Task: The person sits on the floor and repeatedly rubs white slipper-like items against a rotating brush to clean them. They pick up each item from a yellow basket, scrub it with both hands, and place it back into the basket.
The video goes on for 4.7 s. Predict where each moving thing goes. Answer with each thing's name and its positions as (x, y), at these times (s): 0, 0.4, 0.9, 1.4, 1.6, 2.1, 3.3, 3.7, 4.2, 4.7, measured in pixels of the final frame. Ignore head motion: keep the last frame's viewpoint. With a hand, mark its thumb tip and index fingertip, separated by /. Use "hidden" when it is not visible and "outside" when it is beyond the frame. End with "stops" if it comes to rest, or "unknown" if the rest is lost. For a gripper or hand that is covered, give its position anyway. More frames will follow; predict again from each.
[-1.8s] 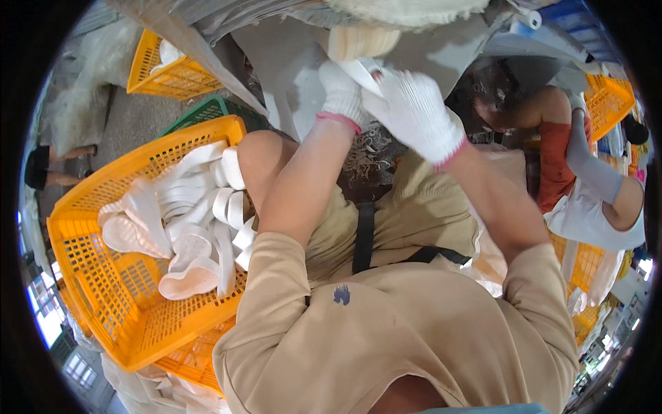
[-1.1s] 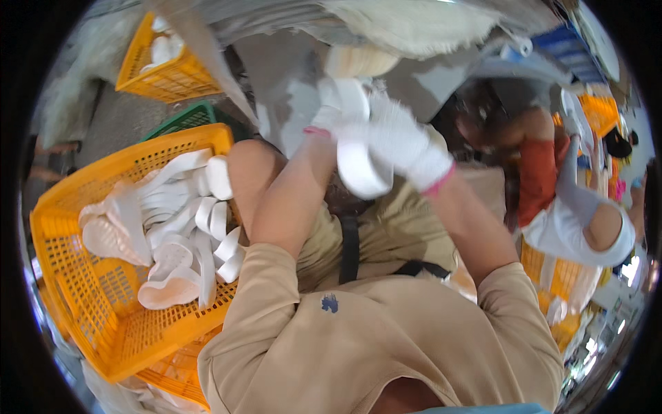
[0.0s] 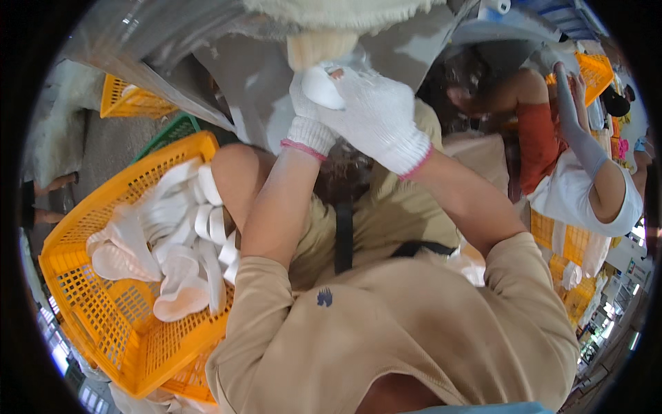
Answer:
white slipper sole: (326, 87) (328, 85) (320, 84) (332, 75) (315, 90) (318, 80) (364, 132) (444, 109) (448, 150) hidden
white slipper sole: (209, 184) (209, 184) (209, 184) (209, 184) (209, 184) (209, 184) (209, 184) (209, 184) (184, 181) (424, 135)
left hand: (306, 65)/(337, 56) (297, 64)/(330, 56) (296, 66)/(329, 60) (300, 71)/(326, 60) (270, 78)/(289, 68) (293, 68)/(320, 57) (303, 71)/(331, 60) (332, 122)/(323, 119) (188, 193)/(179, 175) (388, 130)/(367, 109)
right hand: (319, 103)/(332, 74) (317, 108)/(338, 81) (299, 103)/(322, 80) (325, 99)/(343, 77) (284, 98)/(302, 82) (300, 104)/(319, 83) (395, 175)/(393, 159) (472, 180)/(476, 167) (447, 167)/(445, 144) (477, 163)/(472, 146)

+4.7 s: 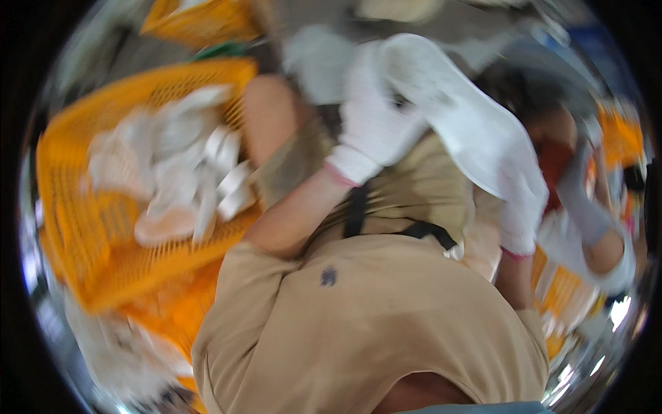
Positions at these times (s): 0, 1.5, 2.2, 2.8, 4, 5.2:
white slipper sole: (460, 114) (454, 30) (443, 79) (386, 41) (386, 55) (381, 44)
left hand: (429, 98)/(415, 75) (428, 7)/(430, 18) (420, 33)/(433, 42) (395, 33)/(407, 33) (378, 24)/(407, 27) (346, 13)/(356, 12)
right hand: (501, 157)/(499, 143) (474, 49)/(481, 46) (459, 102)/(449, 81) (382, 58)/(390, 55) (389, 63)/(398, 48) (349, 39)/(367, 37)

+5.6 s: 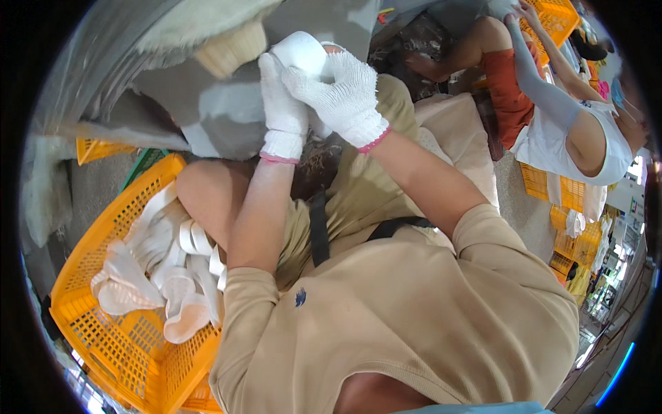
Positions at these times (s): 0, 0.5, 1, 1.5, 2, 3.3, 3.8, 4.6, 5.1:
white slipper sole: (301, 58) (298, 20) (305, 22) (311, 25) (298, 21) (273, 83) (295, 108) (302, 127) (296, 121)
left hand: (265, 56)/(286, 47) (271, 29)/(297, 17) (275, 28)/(299, 19) (280, 35)/(305, 28) (273, 31)/(294, 23) (231, 63)/(259, 48) (232, 76)/(269, 65) (240, 88)/(272, 68) (235, 86)/(268, 69)
right hand: (277, 82)/(301, 60) (282, 28)/(301, 19) (291, 38)/(309, 20) (289, 37)/(308, 30) (284, 30)/(300, 20) (277, 114)/(286, 107) (312, 152)/(319, 140) (331, 186)/(338, 168) (317, 171)/(325, 156)

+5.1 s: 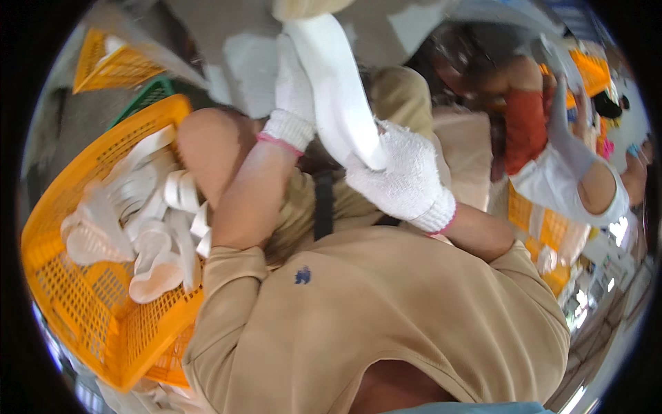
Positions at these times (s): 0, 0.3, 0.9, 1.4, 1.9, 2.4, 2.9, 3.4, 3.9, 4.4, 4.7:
white slipper sole: (336, 91) (403, 74) (382, 104) (368, 85) hidden hidden hidden hidden hidden hidden hidden
white slipper sole: hidden hidden hidden hidden (124, 178) (93, 273) (407, 94) (405, 20) (342, 27) (414, 8) (343, 23)
left hand: (278, 36)/(315, 30) (356, 21)/(388, 27) (314, 49)/(349, 41) (314, 61)/(333, 68) (135, 199)/(115, 194) (78, 276)/(72, 254) (369, 52)/(370, 44) outside (325, 37)/(295, 29) outside/(386, 2) (318, 22)/(299, 27)
right hand: (351, 149)/(361, 136) (426, 129)/(430, 113) (418, 136)/(409, 125) (416, 136)/(412, 114) (468, 154)/(472, 149) (400, 129)/(401, 105) (447, 152)/(452, 126) (437, 51)/(451, 21) outside (443, 33)/(456, 18) outside/(398, 0)

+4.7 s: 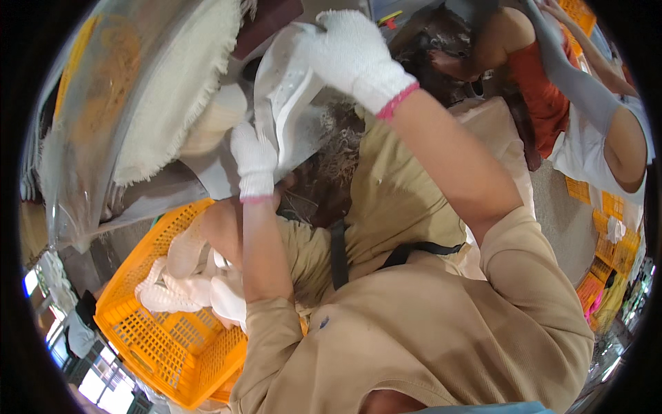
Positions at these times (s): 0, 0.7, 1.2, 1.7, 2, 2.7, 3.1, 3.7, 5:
white slipper sole: (287, 91) (290, 159) (258, 121) (299, 163) (293, 147) (264, 129) (263, 128) (296, 171) (295, 52)
left hand: (269, 98)/(264, 103) (239, 120)/(290, 93) (239, 103)/(264, 84) (236, 110)/(276, 80) (251, 126)/(297, 87) (254, 102)/(265, 92) (246, 105)/(262, 93) (240, 119)/(255, 103) (272, 66)/(296, 49)
right hand: (300, 46)/(319, 42) (307, 199)/(278, 183) (249, 144)/(259, 127) (252, 183)/(259, 160) (307, 195)/(294, 172) (255, 163)/(266, 130) (249, 164)/(263, 130) (237, 176)/(246, 136) (269, 74)/(291, 53)

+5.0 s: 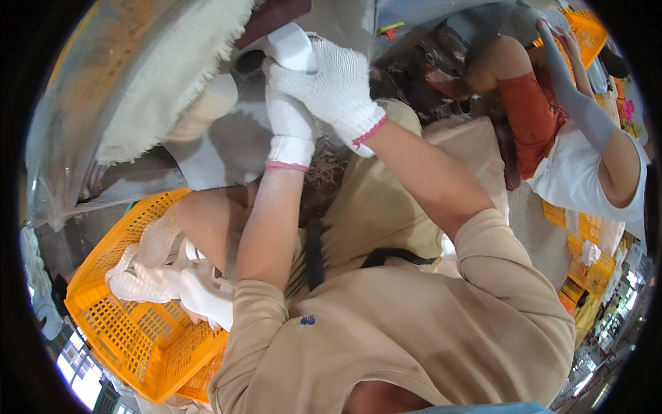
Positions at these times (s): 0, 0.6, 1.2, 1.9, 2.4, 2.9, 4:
white slipper sole: (293, 50) (300, 45) (255, 119) (299, 170) (289, 149) (345, 142) hidden
white slipper sole: (207, 298) (207, 298) (207, 298) (207, 298) (207, 298) (207, 298) (354, 155)
left hand: (267, 61)/(294, 47) (279, 57)/(293, 44) (223, 117)/(248, 96) (238, 110)/(264, 94) (225, 104)/(252, 80) (275, 153)/(279, 144) (303, 132)/(313, 121)
right hand: (265, 69)/(289, 51) (270, 71)/(297, 54) (228, 153)/(249, 122) (308, 204)/(321, 183) (259, 182)/(269, 146) (409, 181)/(409, 159) (420, 191)/(420, 175)

